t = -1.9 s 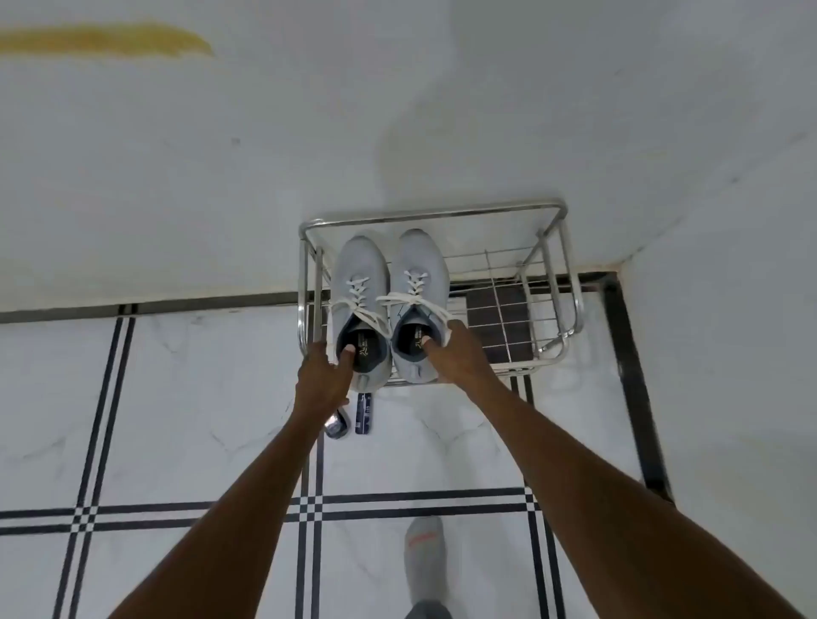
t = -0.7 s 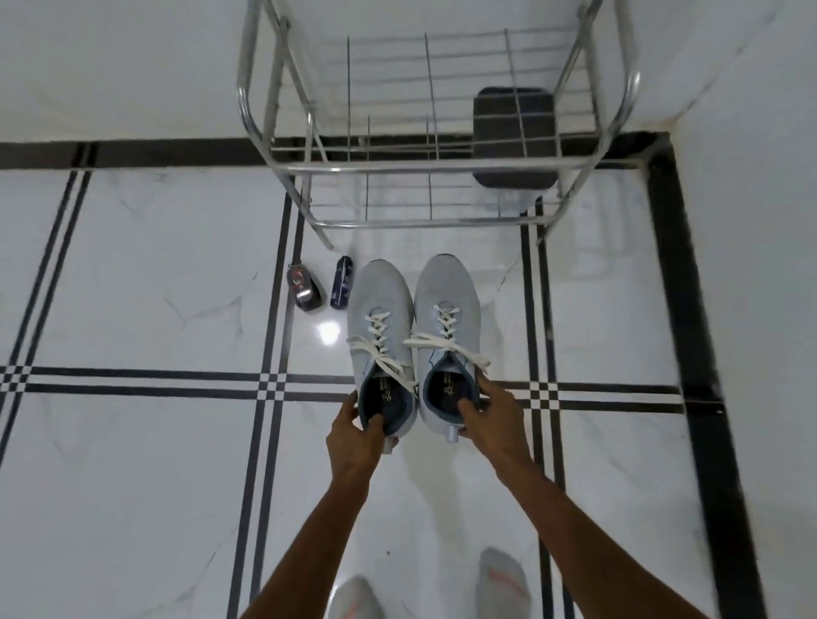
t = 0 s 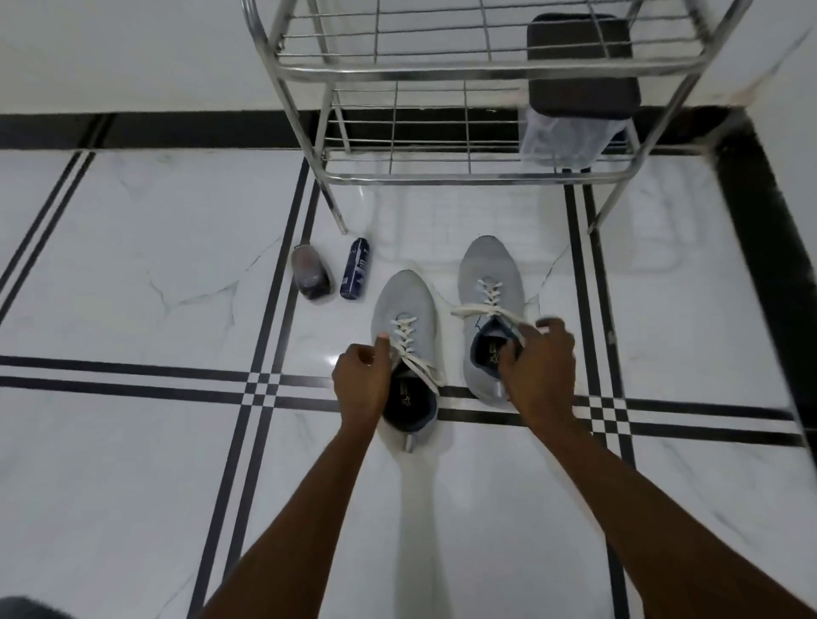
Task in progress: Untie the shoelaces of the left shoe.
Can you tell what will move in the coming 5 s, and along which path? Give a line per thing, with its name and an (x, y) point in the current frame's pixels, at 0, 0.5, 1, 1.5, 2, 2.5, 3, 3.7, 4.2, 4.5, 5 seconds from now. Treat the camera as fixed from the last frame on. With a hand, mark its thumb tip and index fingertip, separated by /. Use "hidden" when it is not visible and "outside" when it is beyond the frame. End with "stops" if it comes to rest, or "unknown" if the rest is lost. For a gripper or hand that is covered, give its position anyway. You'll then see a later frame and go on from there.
white shoelace: (406, 347) (403, 351) (398, 354) (395, 353) (398, 356) (397, 347) (398, 344) (394, 349) (391, 341) (385, 348) (386, 348)
left hand: (383, 333)/(382, 360) (378, 345)/(377, 353) (351, 345)/(353, 355) (349, 345)/(351, 355) (282, 374)/(284, 391) (389, 364)/(392, 367) (388, 346)/(398, 358) (400, 366)/(373, 349) (393, 364)/(391, 355) (344, 354)/(334, 349) (307, 335)/(291, 336)
right hand: (513, 346)/(518, 339) (416, 365)/(421, 364) (406, 385)/(417, 370) (428, 359)/(431, 361) (481, 310)/(494, 281) (410, 368)/(419, 373) (396, 354)/(406, 360) (399, 381)/(419, 338) (408, 363)/(413, 366) (412, 360)/(417, 364) (416, 360)/(420, 362)

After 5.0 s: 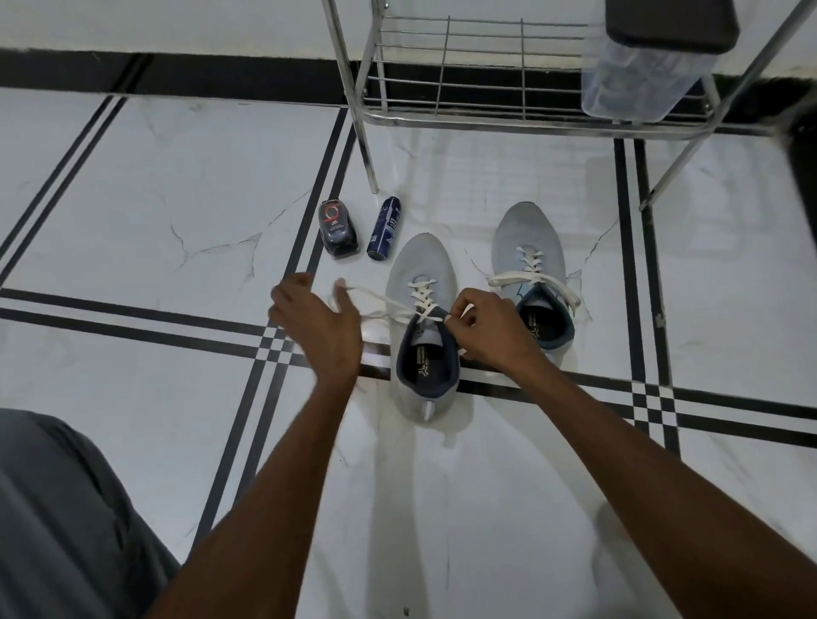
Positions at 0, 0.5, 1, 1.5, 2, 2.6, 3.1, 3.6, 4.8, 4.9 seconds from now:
left hand: (334, 281)/(316, 282) (430, 322)/(424, 311) (421, 321)/(403, 316) (401, 321)/(402, 323) (400, 323)/(404, 323) (397, 325)/(400, 324) (405, 322)/(396, 320) (414, 321)/(416, 303) (421, 316)/(424, 314) (396, 296)/(393, 291)
right hand: (448, 320)/(453, 322) (447, 318)/(452, 320) (439, 320)/(431, 302) (451, 299)/(449, 284) (415, 318)/(418, 315) (412, 325)/(412, 316) (424, 320)/(450, 301) (438, 319)/(438, 322) (440, 313)/(439, 318) (443, 313)/(443, 318)

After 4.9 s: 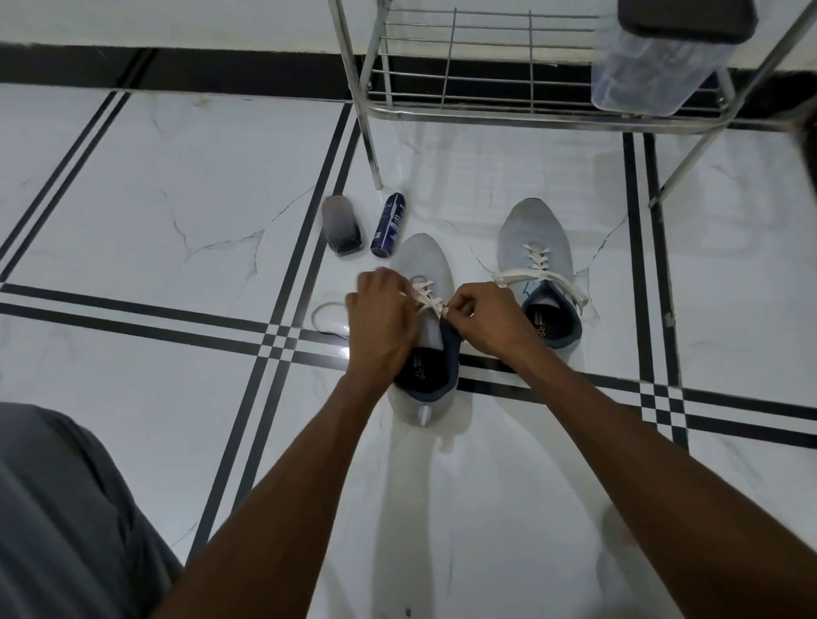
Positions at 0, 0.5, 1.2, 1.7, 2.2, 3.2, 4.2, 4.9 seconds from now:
left hand: (400, 293)/(397, 288) (406, 306)/(405, 310) (396, 311)/(397, 318) (393, 314)/(394, 320) (384, 319)/(378, 318) (420, 312)/(420, 315) (355, 287)/(356, 276) (316, 294)/(304, 294)
right hand: (447, 310)/(448, 316) (437, 314)/(426, 301) (511, 242)/(512, 239) (469, 268)/(467, 262) (456, 320)/(454, 322) (443, 317)/(443, 322) (450, 317)/(452, 324) (449, 316)/(451, 320)

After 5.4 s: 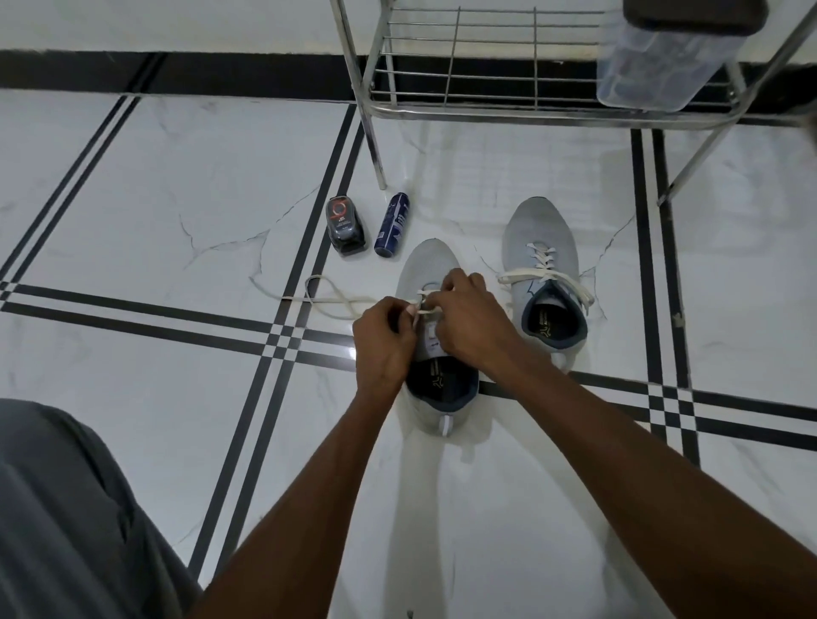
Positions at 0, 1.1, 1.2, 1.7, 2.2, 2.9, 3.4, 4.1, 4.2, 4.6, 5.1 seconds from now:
white shoelace: (423, 303) (422, 306) (429, 302) (422, 307) (436, 302) (418, 307) (429, 309) (392, 312) (398, 310) (342, 317) (349, 320)
left hand: (407, 309)/(410, 312) (405, 317)/(406, 323) (400, 315)/(401, 323) (408, 319)/(405, 308) (423, 320)/(423, 318) (374, 289)/(374, 288) (409, 304)/(411, 300) (336, 284)/(308, 286) (386, 283)/(337, 276) (411, 322)/(411, 315) (413, 321)/(413, 317)
right hand: (441, 323)/(427, 300) (435, 314)/(426, 307) (477, 270)/(473, 266) (439, 322)/(450, 309) (443, 328)/(449, 332) (441, 334)/(463, 309) (447, 331)/(452, 331) (452, 333)/(460, 331) (446, 332)/(452, 319) (428, 316)/(426, 308) (432, 312)/(429, 300)

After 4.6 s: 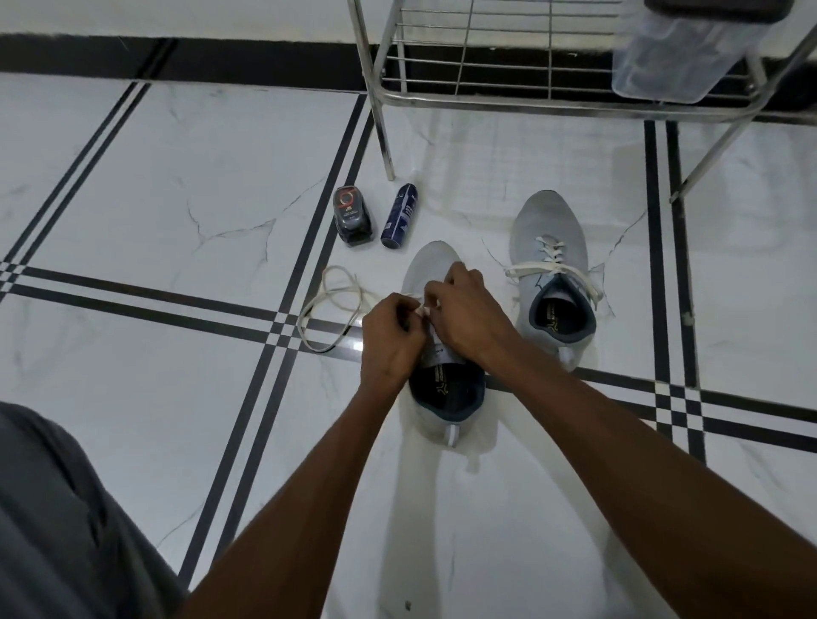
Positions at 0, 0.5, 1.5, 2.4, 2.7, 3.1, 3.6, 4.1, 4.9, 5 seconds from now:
white shoelace: (347, 306) (354, 309) (424, 305) (430, 309) (427, 304) (355, 306) (351, 305) (348, 312) (343, 302) (342, 302)
left hand: (416, 312)/(416, 305) (419, 311)/(418, 308) (408, 316)/(409, 312) (435, 327)/(427, 323) (402, 295)/(396, 305) (421, 309)/(422, 314) (422, 299)/(417, 303) (429, 306)/(424, 304) (419, 314)/(416, 317) (412, 317)/(416, 321)
right hand: (433, 308)/(432, 299) (438, 303)/(435, 292) (432, 304)/(436, 286) (449, 324)/(456, 333) (455, 315)/(458, 326) (449, 315)/(457, 333) (443, 313)/(449, 329) (444, 311)/(451, 326) (434, 312)/(423, 293) (427, 307)/(411, 302)

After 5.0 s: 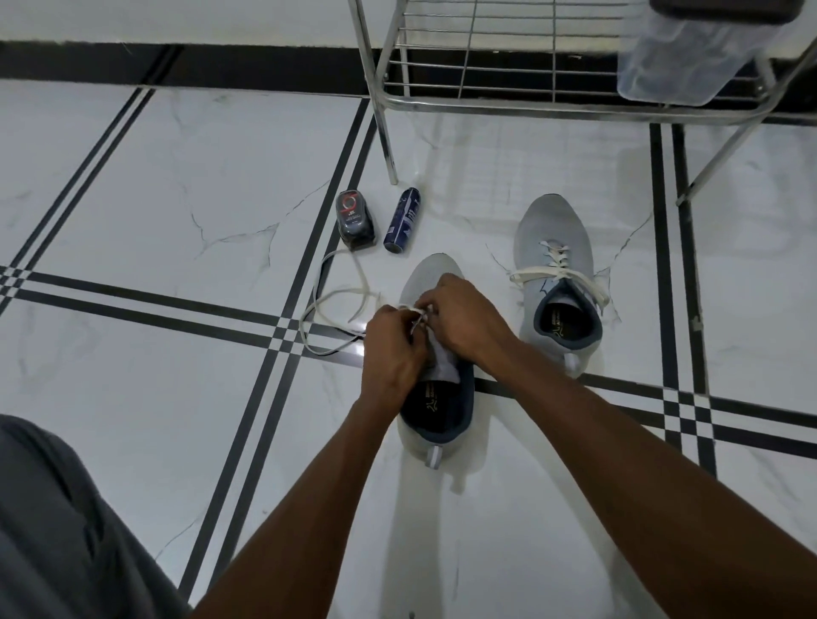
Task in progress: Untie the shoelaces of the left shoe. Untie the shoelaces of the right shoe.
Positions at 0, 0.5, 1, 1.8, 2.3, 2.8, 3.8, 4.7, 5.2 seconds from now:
white shoelace: (345, 308) (425, 275) (472, 264) (498, 229) (519, 171) (625, 240) (678, 348) stops
white shoelace: (559, 269) (559, 269) (559, 269) (559, 269) (559, 269) (559, 269) (559, 269) (498, 290) (502, 292)
left hand: (415, 322)/(419, 327) (411, 325)/(409, 348) (404, 332)/(403, 352) (408, 335)/(405, 346) (487, 286)/(487, 282) (572, 220)/(585, 224) (518, 281)/(510, 276) (445, 278)/(452, 270) (481, 284)/(476, 292)
right hand: (430, 312)/(414, 307) (443, 304)/(441, 308) (552, 221)/(547, 230) (524, 226)/(517, 237) (545, 154)/(528, 156) (614, 221)/(606, 218) (603, 277)/(627, 270) (515, 308)/(517, 308) (552, 294)/(544, 294)

